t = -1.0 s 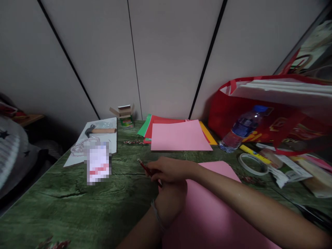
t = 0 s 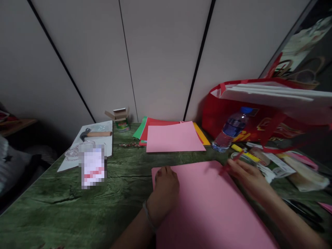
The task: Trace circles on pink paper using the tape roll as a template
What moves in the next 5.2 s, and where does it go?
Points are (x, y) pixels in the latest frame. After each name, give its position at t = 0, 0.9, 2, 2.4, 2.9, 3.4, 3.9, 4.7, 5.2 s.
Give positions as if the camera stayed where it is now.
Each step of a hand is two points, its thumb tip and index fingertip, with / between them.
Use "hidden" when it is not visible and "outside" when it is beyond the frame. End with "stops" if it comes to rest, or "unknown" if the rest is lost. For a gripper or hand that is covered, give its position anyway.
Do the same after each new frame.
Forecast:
red pencil: hidden (236, 181) (205, 161) (205, 162) (204, 161) (183, 145) (172, 148) (183, 145) (199, 157)
thin tape roll: hidden (150, 174) (174, 174) stops
pink paper sheets with rounded corners: (203, 204) (182, 198) stops
left hand: (169, 183)/(170, 177) (145, 180)/(147, 184) (177, 186)/(182, 180) (176, 187)/(183, 178) (174, 187)/(181, 179) (170, 191)/(182, 174) (175, 189)/(181, 173) (172, 189)/(182, 173) (172, 179)/(180, 175)

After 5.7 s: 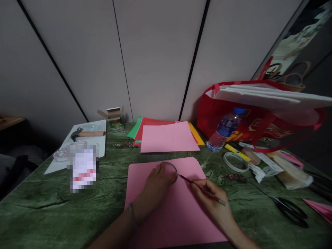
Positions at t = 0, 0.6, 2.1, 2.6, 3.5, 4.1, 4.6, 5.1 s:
red pencil: (202, 190) (189, 214) (140, 170) (143, 163) (207, 162) (211, 162) (212, 162) (216, 161)
thin tape roll: (168, 173) (167, 174) hidden hidden (168, 173) (177, 172) (188, 169) (192, 170)
left hand: (170, 178)/(174, 179) (170, 178)/(173, 178) (164, 183)/(170, 174) (168, 182)/(176, 168) (170, 184)/(172, 175) (171, 191)/(178, 186) (183, 193)/(191, 189) (189, 196)/(196, 193)
right hand: (192, 185)/(191, 186) (183, 210)/(176, 206) (147, 177)/(143, 181) (143, 164)/(140, 166) (203, 154)/(203, 161) (210, 156)/(208, 163) (210, 156)/(209, 163) (214, 154)/(213, 161)

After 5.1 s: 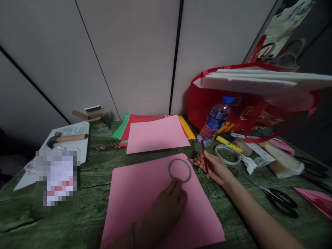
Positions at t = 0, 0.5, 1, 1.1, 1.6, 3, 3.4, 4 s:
red pencil: (205, 159) (207, 159) (202, 156) (202, 156) (200, 157) (166, 148) (173, 143) (197, 148)
left hand: (177, 200)/(184, 196) (177, 199)/(184, 194) (177, 199)/(185, 189) (175, 198)/(184, 186) (180, 196)/(181, 183) (186, 203)/(181, 183) (187, 203)/(181, 183) (187, 206)/(180, 182)
right hand: (203, 151)/(202, 159) (205, 151)/(203, 157) (204, 152)/(200, 155) (203, 153)/(198, 156) (203, 153)/(198, 157) (164, 147)/(162, 146) (171, 141)/(171, 141) (195, 146)/(197, 148)

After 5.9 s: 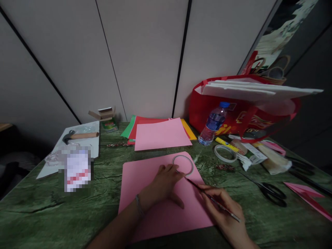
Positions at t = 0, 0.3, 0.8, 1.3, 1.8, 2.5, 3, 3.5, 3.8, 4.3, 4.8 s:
red pencil: (212, 199) (212, 198) (217, 193) (196, 198) (195, 161) (183, 165) (183, 165) (193, 144) (174, 147) (167, 153) (173, 143)
left hand: (187, 210)/(186, 175) (187, 207)/(185, 176) (186, 212)/(186, 176) (185, 211)/(185, 175) (188, 210)/(185, 176) (190, 206)/(186, 172) (190, 204)/(186, 175) (190, 210)/(183, 177) (193, 212)/(183, 177) (193, 213)/(183, 177) (189, 203)/(183, 178)
right hand: (203, 196)/(203, 196) (204, 196)/(203, 196) (208, 191)/(205, 192) (193, 196)/(186, 192) (192, 165)/(191, 162) (175, 167)/(178, 172) (176, 169)/(174, 170) (188, 148)/(188, 143) (173, 147)/(169, 139) (167, 155)/(165, 154) (172, 143)/(170, 138)

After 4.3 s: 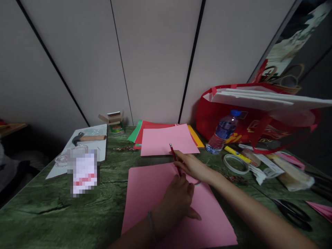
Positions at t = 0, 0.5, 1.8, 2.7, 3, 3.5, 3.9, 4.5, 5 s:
red pencil: (175, 160) (181, 149) (189, 204) (182, 192) (183, 192) (191, 168) (171, 166) (164, 163) (172, 165)
thin tape roll: (190, 176) (190, 174) (143, 169) (162, 197) stops
pink paper sheets with rounded corners: (174, 201) (174, 201) (184, 190) (189, 188) stops
left hand: (203, 228)/(191, 187) (198, 215)/(191, 187) (145, 178)/(144, 181) (152, 212)/(151, 183) (152, 213)/(152, 182) (156, 209)/(169, 197) (157, 208)/(167, 195) (161, 206)/(166, 194) (161, 208)/(166, 193)
right hand: (175, 162)/(173, 161) (180, 149)/(178, 145) (181, 223)/(178, 222) (173, 200)/(174, 201) (176, 198)/(172, 198) (190, 163)/(182, 165) (167, 161)/(168, 169) (159, 164)/(159, 169) (168, 164)/(169, 169)

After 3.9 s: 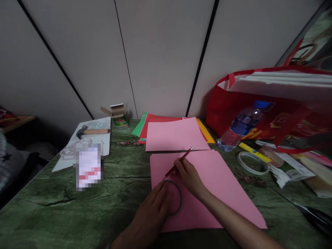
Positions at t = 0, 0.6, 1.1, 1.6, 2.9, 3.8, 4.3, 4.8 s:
red pencil: (178, 163) (170, 160) (179, 162) (201, 181) outside outside outside (202, 162)
left hand: (162, 206)/(173, 194) (166, 205)/(171, 192) (167, 207)/(171, 191) (175, 206)/(178, 192) (172, 202)/(175, 191) (173, 203)/(176, 189) (172, 203)/(176, 189) (175, 193)/(175, 191)
right hand: (174, 158)/(175, 167) (165, 161)/(165, 165) (175, 161)/(175, 166) (192, 179)/(190, 185) outside (179, 245)/(173, 246) (189, 245)/outside (204, 159)/(201, 162)

